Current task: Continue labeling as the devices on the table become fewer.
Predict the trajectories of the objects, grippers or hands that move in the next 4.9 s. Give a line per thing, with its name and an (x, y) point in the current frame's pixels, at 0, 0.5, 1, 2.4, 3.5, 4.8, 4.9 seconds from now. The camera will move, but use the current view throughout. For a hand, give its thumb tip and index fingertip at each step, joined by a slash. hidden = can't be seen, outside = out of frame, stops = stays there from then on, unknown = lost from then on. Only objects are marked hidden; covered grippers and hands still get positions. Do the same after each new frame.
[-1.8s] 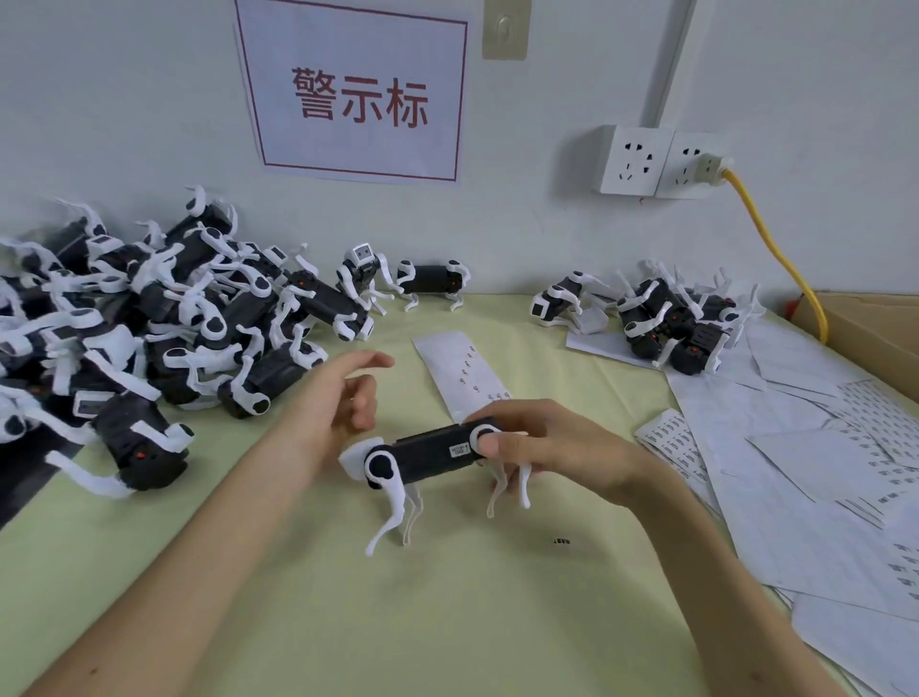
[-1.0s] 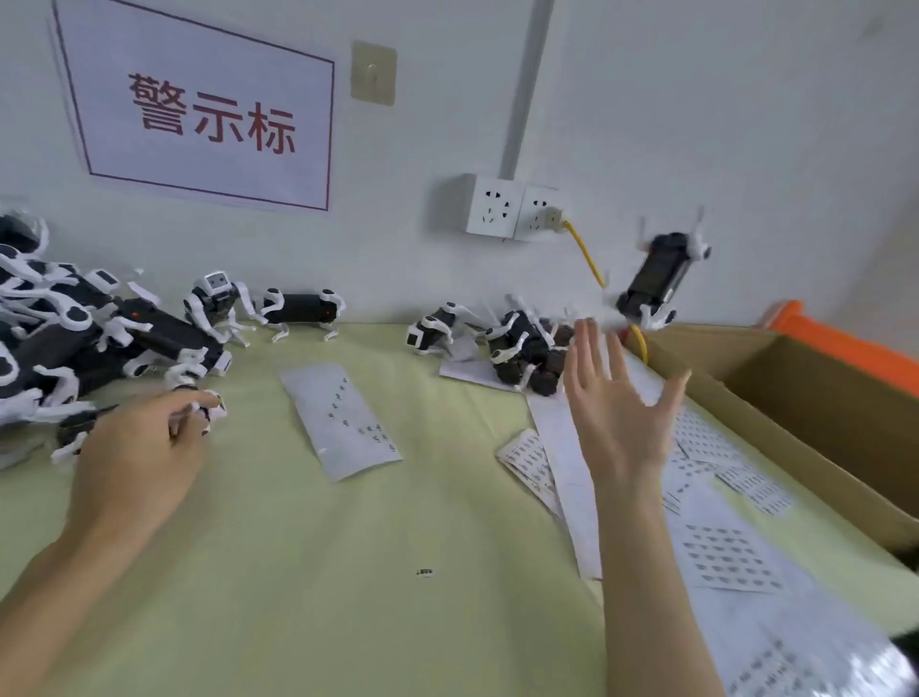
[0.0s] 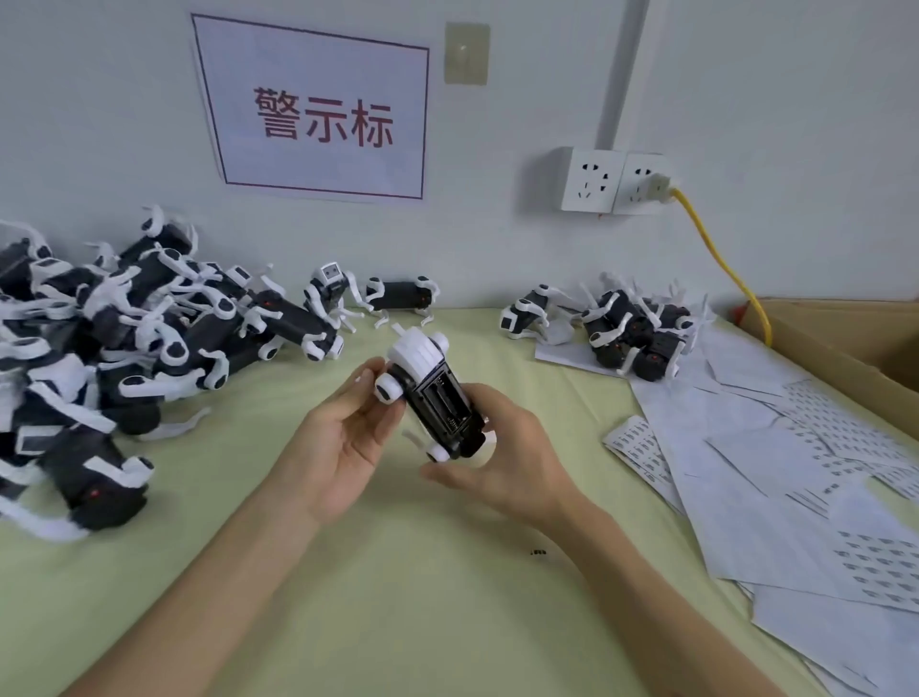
black and white robot dog: (438, 401) (462, 364) (424, 384) (397, 390) (360, 402) (417, 425) (420, 427)
white sticker sheet: (439, 399) (439, 399) (439, 399) (439, 399) (438, 403) (457, 422) (458, 424)
left hand: (373, 375)/(391, 359) (406, 393)/(428, 382) (409, 373)/(448, 372) (385, 362)/(424, 382) (378, 369)/(378, 409) (438, 411)/(460, 389) (445, 418)/(463, 393)
right hand: (424, 462)/(441, 397) (451, 412)/(466, 354) (431, 433)/(436, 360) (430, 439)/(422, 383) (482, 445)/(477, 404) (469, 417)/(459, 396) (470, 417)/(462, 401)

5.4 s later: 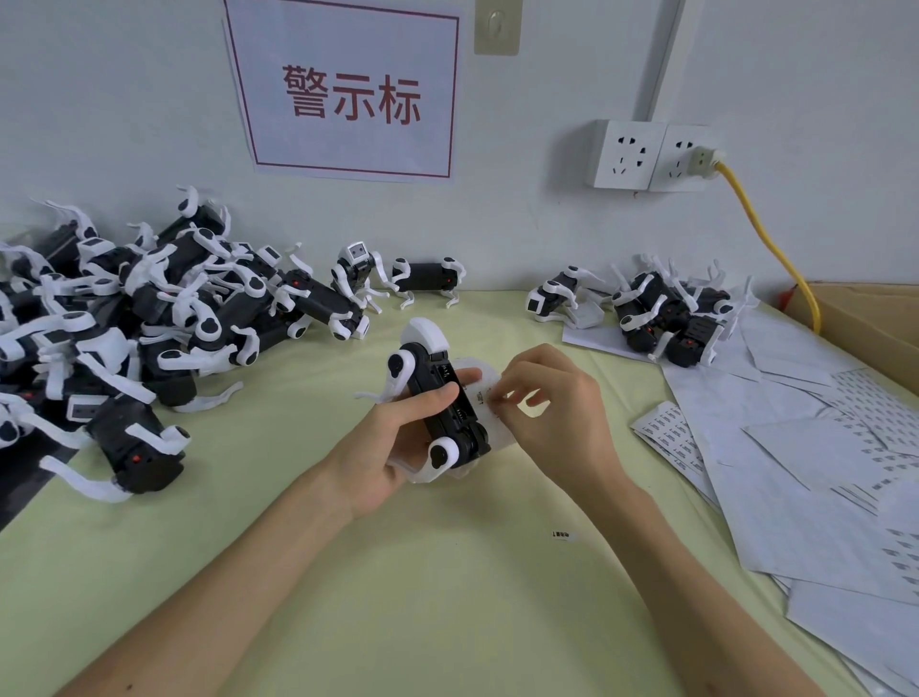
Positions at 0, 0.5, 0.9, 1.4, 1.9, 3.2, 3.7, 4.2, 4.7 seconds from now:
black and white robot dog: (442, 402) (434, 396) (428, 391) (401, 383) (391, 367) (441, 399) (435, 395) (414, 369) (524, 327)
white sticker sheet: (485, 407) (477, 414) (475, 418) (447, 411) (397, 383) stops
left hand: (458, 386)/(482, 370) (448, 372)/(477, 369) (441, 365)/(467, 364) (427, 361)/(436, 369) (416, 362)/(395, 352) (458, 382)/(474, 388) (451, 376)/(467, 387) (419, 335)/(443, 346) (443, 424)/(477, 419)
right hand: (498, 402)/(494, 400) (489, 401)/(481, 389) (488, 398)/(477, 390) (506, 385)/(493, 371) (506, 387)/(497, 368) (501, 397)/(503, 395) (505, 383)/(504, 390) (442, 414)/(476, 344) (572, 332)/(556, 338)

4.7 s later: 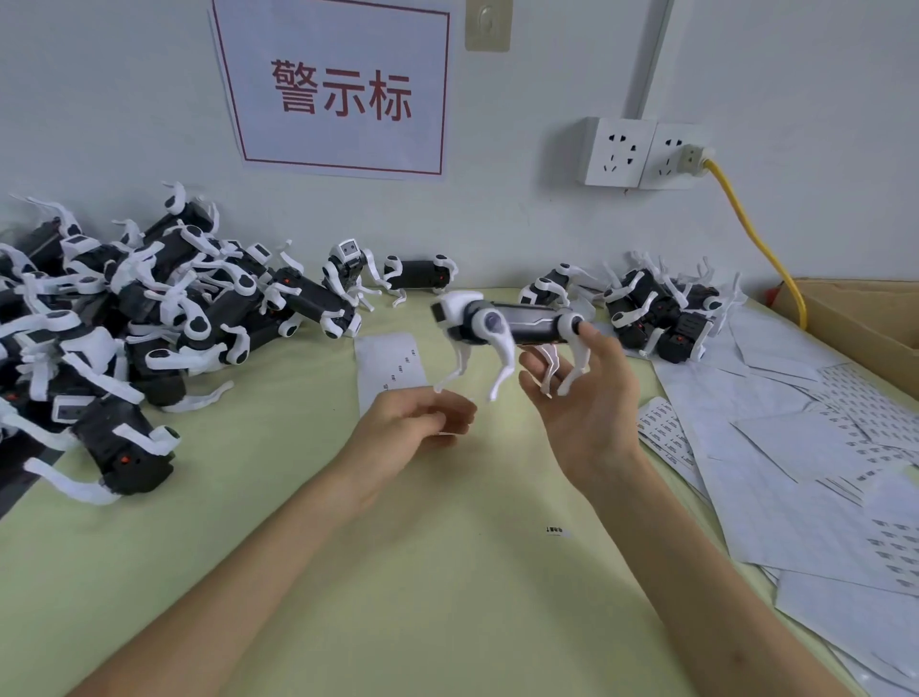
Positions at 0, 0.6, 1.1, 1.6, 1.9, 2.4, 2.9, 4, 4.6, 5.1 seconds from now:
black and white robot dog: (517, 323) (475, 392) (460, 393) (468, 397) (467, 396) (466, 394) (465, 394) (461, 401) stops
left hand: (436, 421)/(470, 416) (461, 384)/(495, 393) (463, 387)/(485, 378) (477, 397)/(482, 379) (473, 403)/(477, 378) (471, 407)/(471, 383) (470, 407)/(468, 384) (460, 384)/(494, 376) (460, 368)/(499, 369) (458, 368)/(499, 366)
right hand: (565, 328)/(549, 335) (522, 348)/(515, 327) (490, 368)/(491, 381) (492, 367)/(489, 382) (489, 365)/(488, 382) (488, 364)/(486, 377) (486, 365)/(488, 379) (467, 369)/(496, 418) (481, 369)/(488, 413) (477, 370)/(491, 417)

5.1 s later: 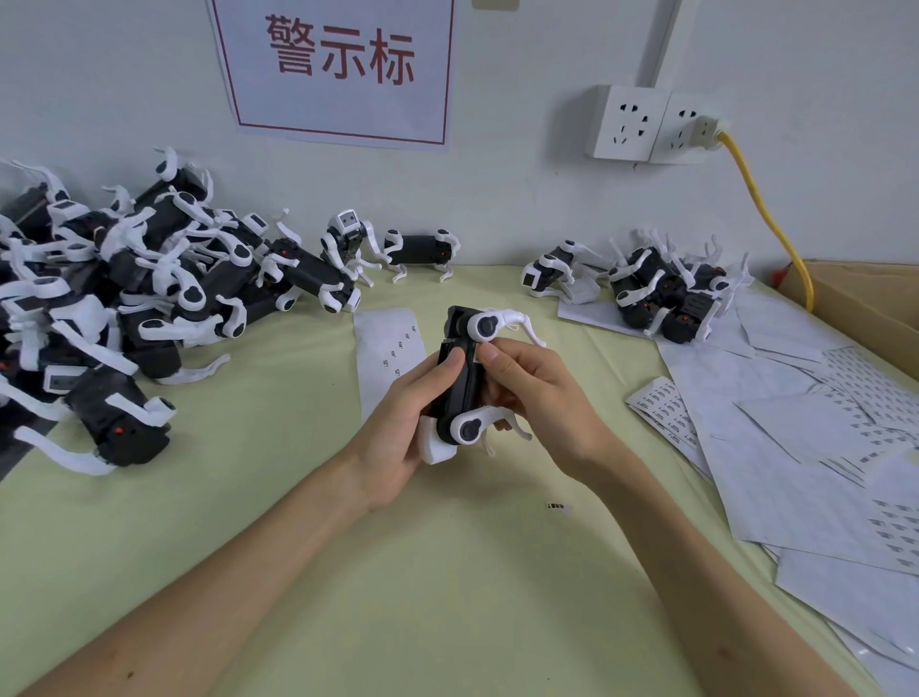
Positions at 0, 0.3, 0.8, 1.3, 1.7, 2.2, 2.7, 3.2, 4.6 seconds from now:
black and white robot dog: (458, 378) (447, 359) (459, 393) (472, 360) (846, 189) hidden hidden hidden hidden
black and white robot dog: (312, 273) (312, 273) (312, 273) (312, 273) (312, 273) (312, 273) (312, 273) (312, 273) (559, 276)
black and white robot dog: (343, 239) (343, 239) (343, 239) (343, 239) (343, 239) (343, 239) (343, 239) (343, 239) (455, 342)
small white label sticker: (477, 352) (460, 332) (491, 371) (501, 350) hidden hidden hidden hidden hidden
left hand: (462, 341)/(504, 340) (444, 333)/(476, 343) (471, 364)/(480, 393) (371, 317)/(384, 319) (367, 339)/(377, 341) (386, 345)/(396, 347) (388, 359)/(407, 354) (380, 356)/(389, 352) (442, 371)/(462, 374)
right hand: (481, 344)/(494, 392) (511, 339)/(516, 378) (500, 340)/(472, 350) (516, 330)/(485, 380) (826, 309)/(779, 279) (660, 309)/(633, 301) (454, 323)/(464, 286) (309, 310)/(325, 217) (595, 291)/(615, 253)

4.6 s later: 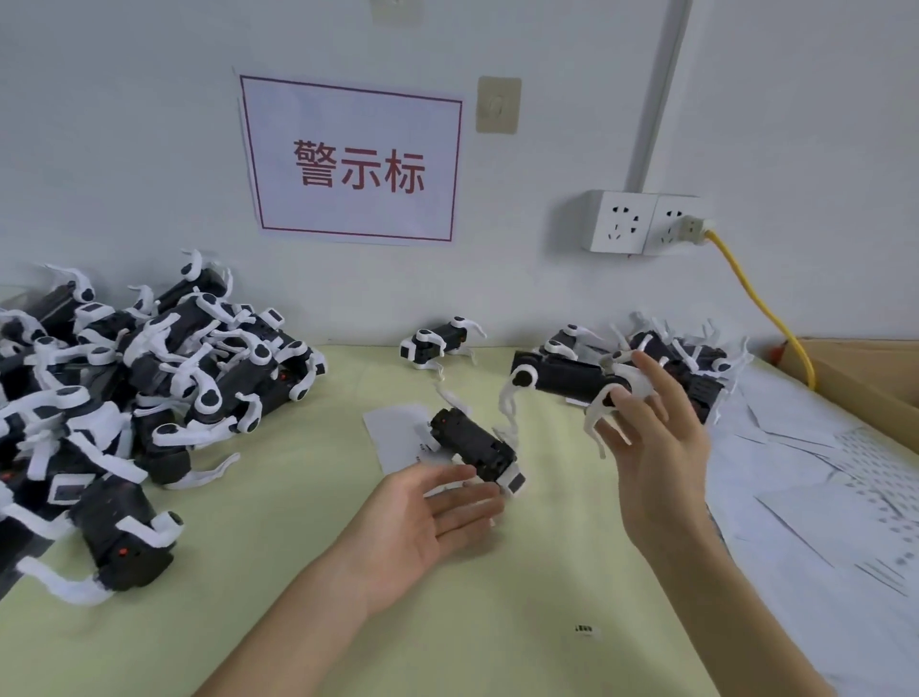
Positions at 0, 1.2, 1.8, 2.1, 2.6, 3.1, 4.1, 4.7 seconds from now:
black and white robot dog: (574, 379) (478, 495) (491, 511) (457, 467) (384, 443) (384, 440) (378, 436) (392, 449)
black and white robot dog: (472, 444) (471, 437) (471, 437) (471, 437) (494, 438) (525, 436) stops
white sticker sheet: (402, 437) (402, 437) (402, 437) (402, 437) (402, 437) (402, 437) (465, 475) (485, 463)
left hand: (461, 478)/(480, 476) (473, 445)/(532, 488) (492, 462)/(537, 496) (441, 428)/(497, 461) (366, 415)/(397, 418) (362, 416)/(397, 419) (367, 408)/(404, 430) (391, 409)/(417, 431)
right hand: (610, 393)/(627, 356) (489, 472)/(492, 403) (509, 436)/(489, 430) (550, 424)/(522, 395) (484, 507)/(462, 466) (463, 511)/(484, 456) (505, 488)/(492, 438) (531, 460)/(519, 418)

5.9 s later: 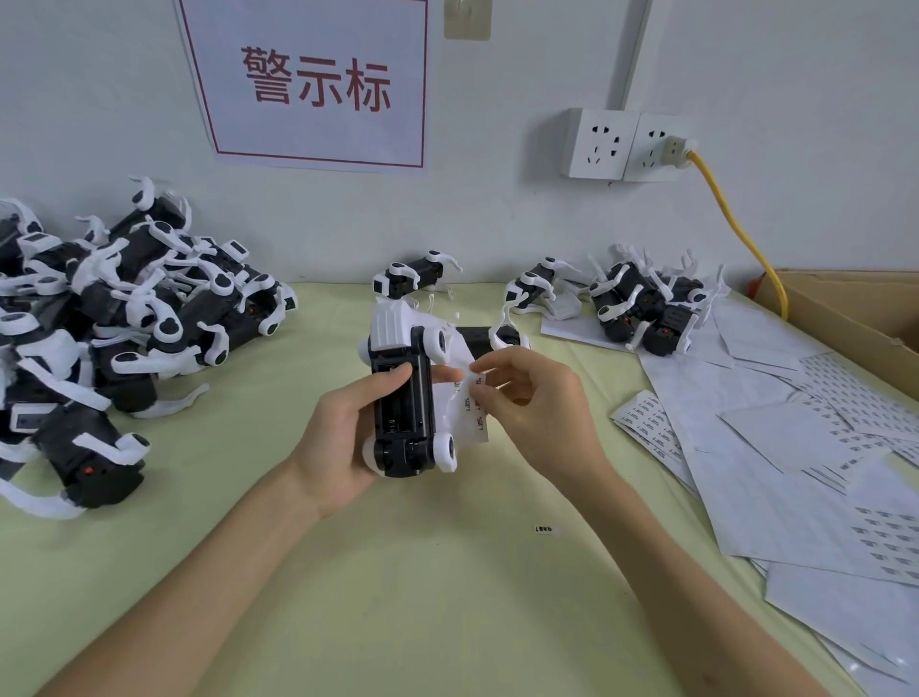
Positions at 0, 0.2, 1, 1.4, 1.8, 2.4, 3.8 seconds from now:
black and white robot dog: (402, 395) (405, 394) (384, 385) (339, 366) (333, 339) (404, 395) (411, 401)
white sticker sheet: (459, 385) (459, 386) (447, 374) (407, 323) (392, 318) hidden hidden
left hand: (418, 373)/(456, 377) (411, 367)/(455, 368) (387, 354)/(417, 347) (337, 338)/(351, 338) (321, 318)/(359, 318) (414, 353)/(439, 368) (423, 363)/(448, 379)
right hand: (477, 390)/(473, 374) (476, 387)/(468, 373) (482, 382)/(477, 377) (490, 376)/(504, 324) (486, 368)/(477, 340) (485, 373)/(484, 358) (468, 374)/(480, 386)

